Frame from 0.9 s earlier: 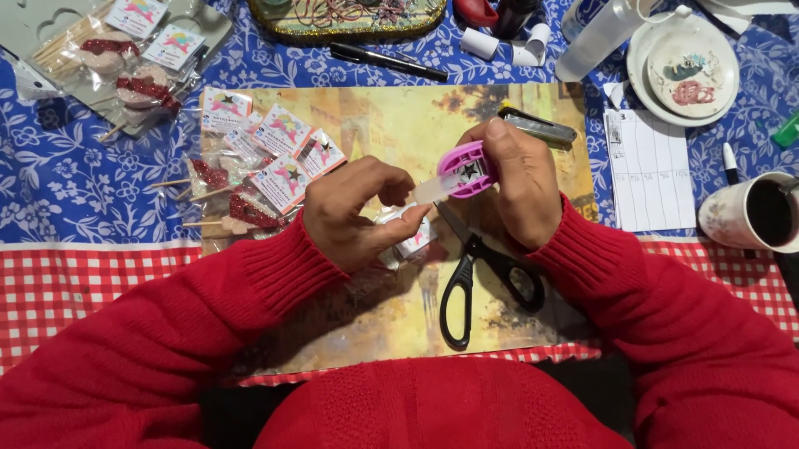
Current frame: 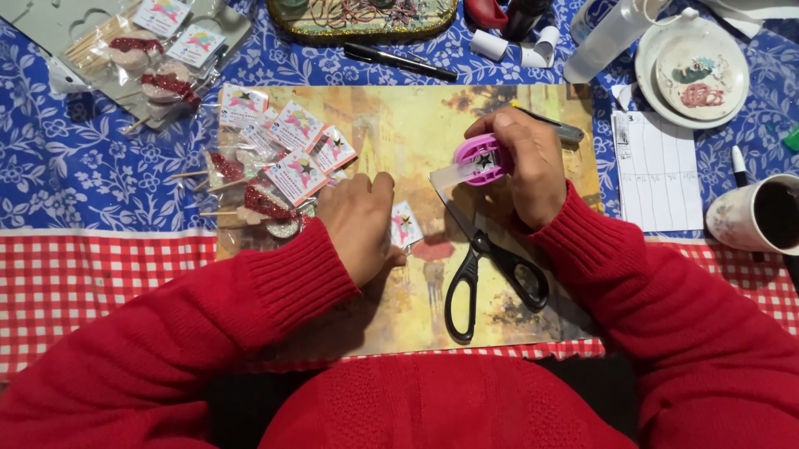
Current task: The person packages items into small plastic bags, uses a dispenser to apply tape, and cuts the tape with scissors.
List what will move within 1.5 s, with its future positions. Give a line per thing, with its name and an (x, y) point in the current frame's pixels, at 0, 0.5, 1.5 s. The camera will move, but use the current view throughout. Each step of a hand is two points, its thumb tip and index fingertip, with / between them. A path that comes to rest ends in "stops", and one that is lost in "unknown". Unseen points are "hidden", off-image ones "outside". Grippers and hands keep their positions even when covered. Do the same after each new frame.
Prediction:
pink star paper punch: (479, 161) (477, 164) (465, 180)
small clear plastic bag with star label: (390, 234) (240, 207) (231, 144)
left hand: (406, 256)/(383, 198) (264, 191)/(262, 160) (210, 69)/(145, 28)
right hand: (507, 117)/(474, 136) (504, 120)/(472, 140) (486, 153)/(457, 156)

